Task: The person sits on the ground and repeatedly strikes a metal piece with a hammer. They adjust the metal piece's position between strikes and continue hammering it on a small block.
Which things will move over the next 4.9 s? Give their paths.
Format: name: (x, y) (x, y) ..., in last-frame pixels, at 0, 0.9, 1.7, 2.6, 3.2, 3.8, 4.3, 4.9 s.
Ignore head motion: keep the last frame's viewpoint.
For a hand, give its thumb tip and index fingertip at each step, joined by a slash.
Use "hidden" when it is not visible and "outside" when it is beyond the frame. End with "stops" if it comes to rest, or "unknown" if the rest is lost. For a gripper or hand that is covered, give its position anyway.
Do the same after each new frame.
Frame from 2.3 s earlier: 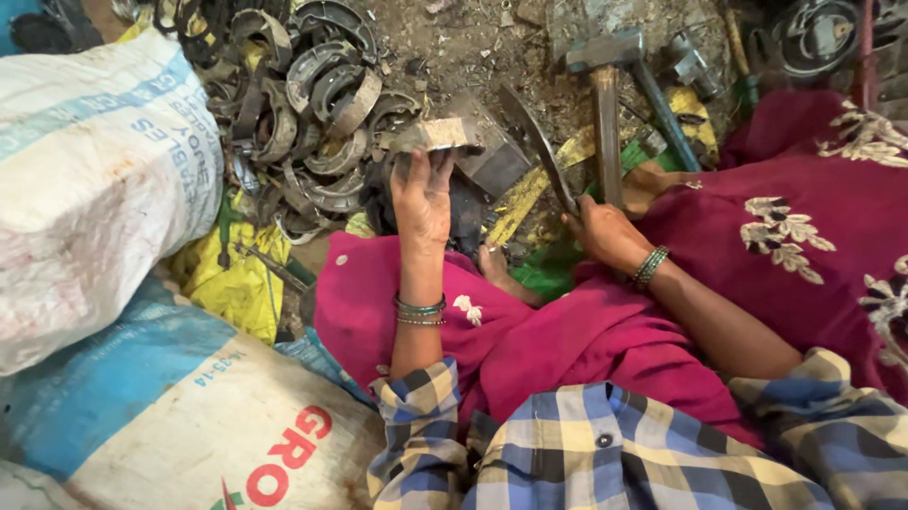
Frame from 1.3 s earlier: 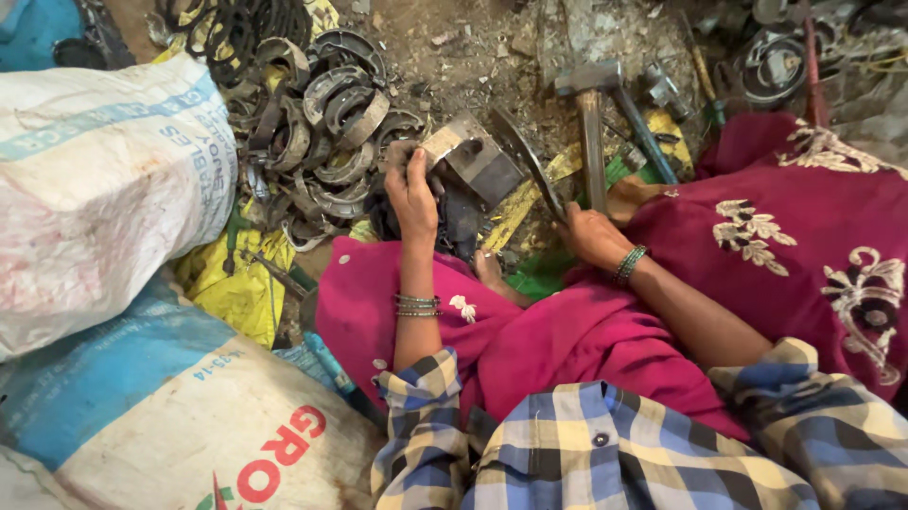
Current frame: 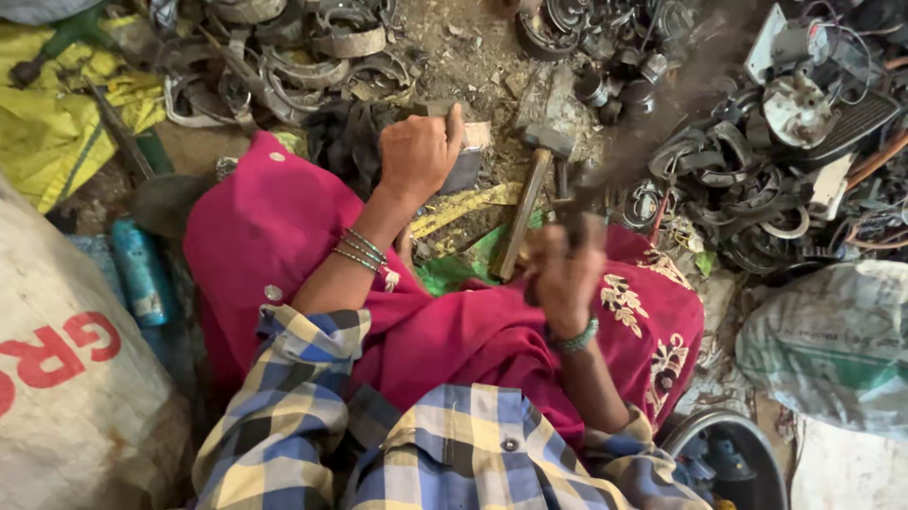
long curved machete blade: (638, 135) (497, 145) (625, 105) (496, 141) (506, 139) (518, 138) (496, 145) (513, 146)
left hand: (460, 107)/(438, 141) (461, 109)/(436, 146) (443, 101)/(424, 139) (442, 95)/(428, 136) (455, 98)/(437, 137) (449, 95)/(430, 134) stops
right hand: (555, 226)/(554, 215) (503, 230)/(513, 223) (566, 196)/(577, 187) (510, 227)/(522, 222) (514, 225)/(520, 210) (517, 223)/(528, 216) (507, 227)/(518, 221) (516, 224)/(525, 222)

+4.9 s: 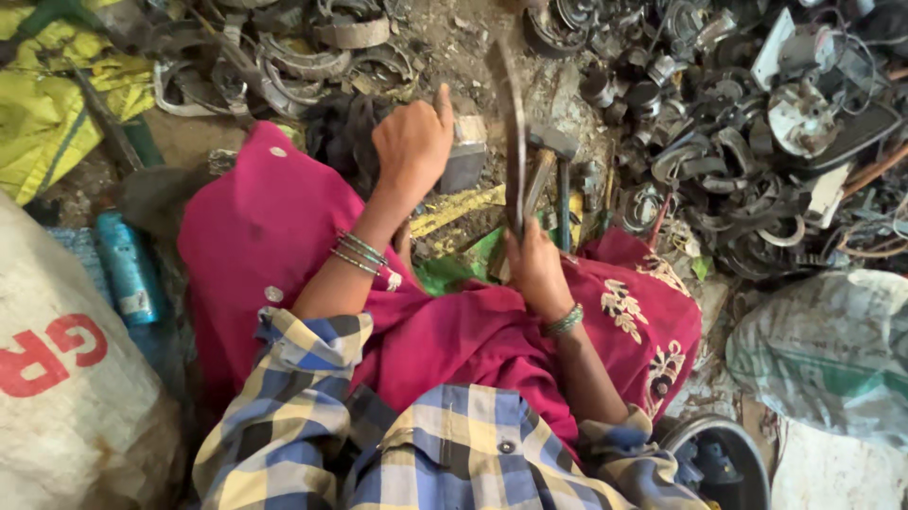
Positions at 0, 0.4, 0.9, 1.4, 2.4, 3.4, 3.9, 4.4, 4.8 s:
curved metal brake shoe: (458, 130) (457, 129) (456, 130) (454, 127) (447, 126) (451, 141) stops
long curved machete blade: (515, 142) (754, 233) (784, 221) (776, 171) (528, 135) (477, 167) (510, 139) (531, 139) (532, 134)
left hand: (450, 91)/(431, 135) (444, 87)/(425, 130) (443, 88)/(425, 134) (440, 84)/(424, 130) (433, 82)/(414, 126) (443, 188)/(412, 175) (445, 205)/(417, 193) (451, 199)/(424, 195) (433, 197)/(420, 197)
right hand: (515, 222)/(524, 220) (580, 200)/(581, 197) (634, 215)/(639, 203) (612, 213)/(620, 202) (505, 232)/(518, 224) (468, 244)/(477, 239) (481, 236)/(498, 225) (486, 233)/(503, 223) (495, 227)/(511, 222)

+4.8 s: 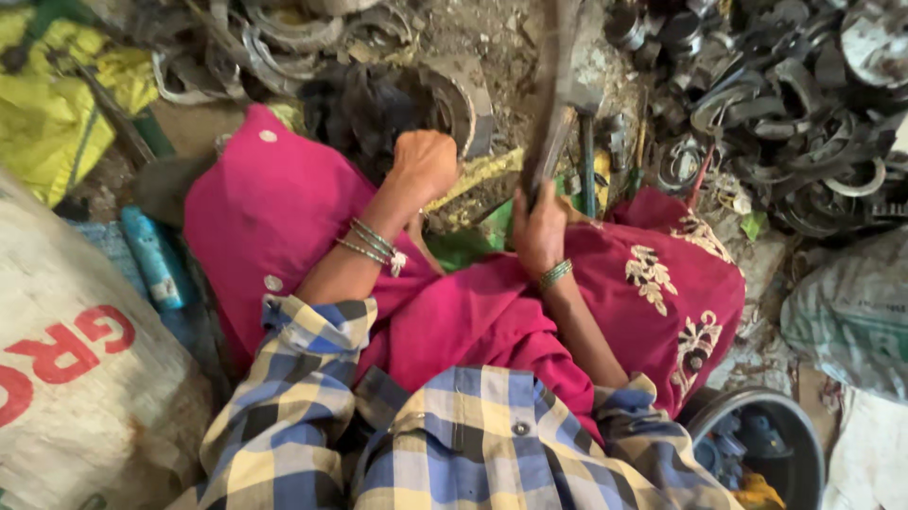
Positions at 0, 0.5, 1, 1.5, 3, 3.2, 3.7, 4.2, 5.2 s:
curved metal brake shoe: (465, 108) (464, 114) (465, 111) (461, 104) (440, 104) (442, 82) (440, 95) (448, 94) (467, 102)
long curved machete blade: (553, 88) (588, 92) (626, 85) (514, 105) (469, 117) (496, 98) (513, 107) (498, 91) (532, 89)
left hand: (451, 166)/(438, 166) (433, 169)/(433, 167) (433, 161)/(431, 164) (418, 142)/(422, 140) (421, 123)/(408, 98) (420, 110)/(406, 89) (411, 118)/(406, 110) (413, 107)/(415, 108) (455, 164)/(430, 118)
right hand: (518, 193)/(534, 187) (526, 191)/(548, 181) (535, 185)/(550, 178) (503, 202)/(518, 196) (487, 207)/(501, 194) (498, 194)/(511, 188) (513, 189)/(529, 181) (516, 173)/(534, 167) (506, 195)/(522, 183)

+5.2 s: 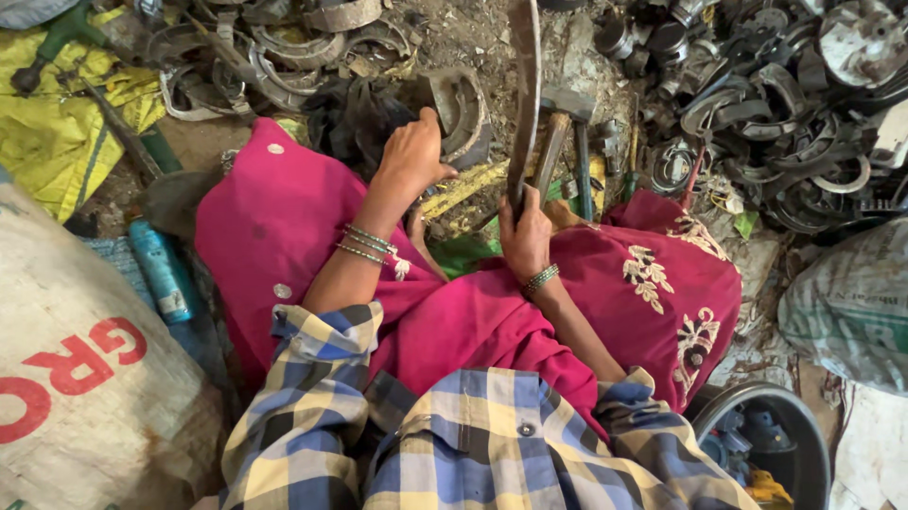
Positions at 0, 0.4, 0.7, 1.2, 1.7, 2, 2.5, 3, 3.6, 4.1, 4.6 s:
curved metal brake shoe: (464, 113) (464, 120) (457, 123) (457, 125) (454, 126) (459, 125) (452, 130) (448, 108) (439, 85) (427, 118) (431, 112)
long curved machete blade: (526, 99) (510, 101) (490, 90) (477, 105) (490, 112) (571, 97) (493, 96) (514, 109) (509, 137) (501, 137) (514, 95)
left hand: (453, 173)/(428, 130) (455, 181)/(435, 167) (454, 184)/(435, 169) (441, 187)/(430, 172) (436, 188)/(424, 171) (430, 190)/(421, 171) (416, 171)/(416, 166) (432, 155)/(421, 118) (440, 105)/(434, 115) (395, 66)/(380, 122) (404, 64)/(388, 110)
right hand: (504, 203)/(519, 190) (498, 202)/(511, 197) (494, 192)/(509, 187) (496, 189)/(512, 183) (498, 191)/(510, 184) (509, 189)/(523, 179) (500, 194)/(514, 187) (501, 187)/(510, 187) (484, 188)/(494, 189) (475, 194)/(487, 198) (488, 211)/(508, 186)

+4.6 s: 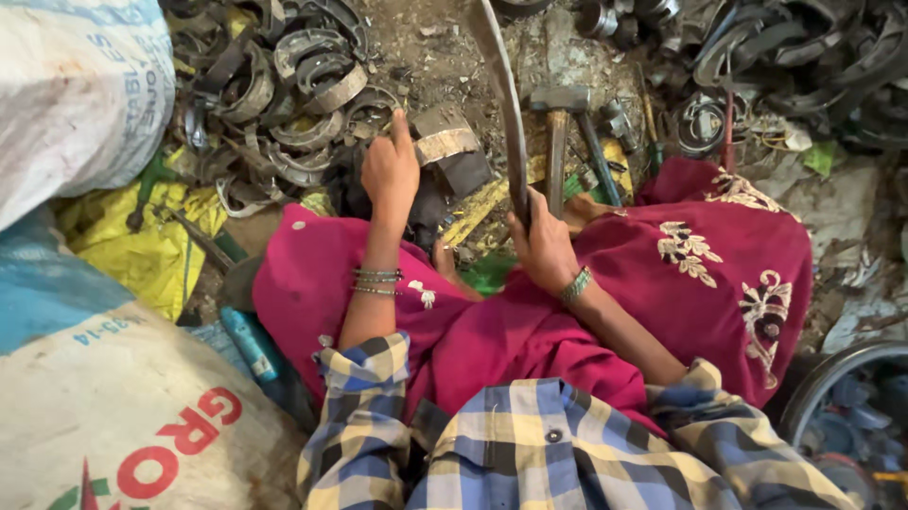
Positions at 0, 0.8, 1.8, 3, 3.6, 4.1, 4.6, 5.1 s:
curved metal brake shoe: (438, 146) (467, 134) stops
long curved machete blade: (508, 106) (491, 131) (825, 175) (772, 135) (680, 83) (829, 136) (847, 118) (756, 27)
left hand: (401, 114)/(402, 156) (433, 95)/(435, 137) stops
right hand: (514, 222)/(528, 193) (535, 216)/(542, 198) (584, 202)/(589, 193) (586, 172)/(585, 159) (559, 181)/(568, 166) (631, 155)/(619, 137) (670, 159)/(679, 143) (613, 157)/(614, 148)

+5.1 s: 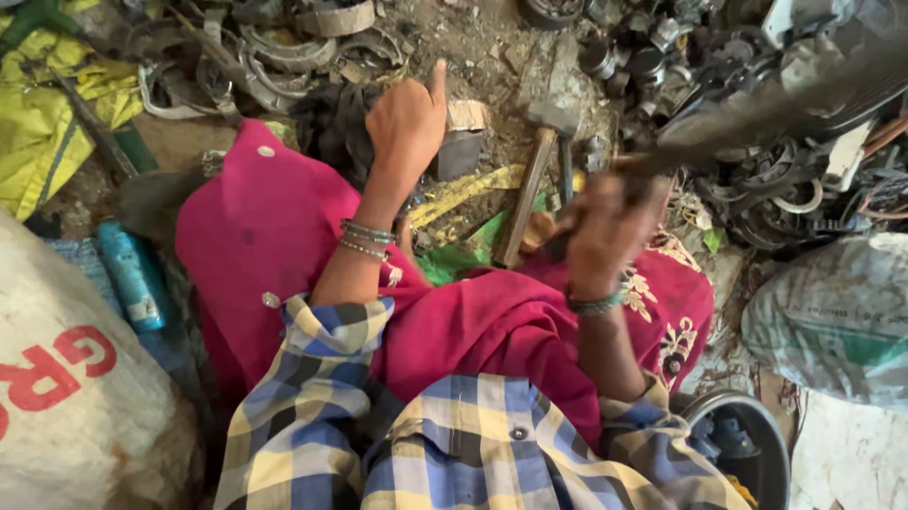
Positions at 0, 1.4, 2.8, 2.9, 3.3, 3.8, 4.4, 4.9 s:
long curved machete blade: (752, 120) (721, 204) (508, 94) (613, 96) (488, 116) (592, 103) (545, 103) (487, 114)
left hand: (440, 66)/(421, 114) (434, 54)/(412, 112) (426, 59)/(410, 108) (430, 62)/(412, 113) (442, 66)/(423, 121) (438, 63)/(423, 115) (429, 61)/(416, 123) (461, 74)/(428, 118)
right hand: (602, 188)/(604, 180) (553, 193)/(564, 184) (503, 213)/(517, 205) (553, 197)/(562, 189) (499, 207)/(515, 198) (533, 192)/(542, 188) (512, 205)/(527, 199) (489, 217)/(505, 209)

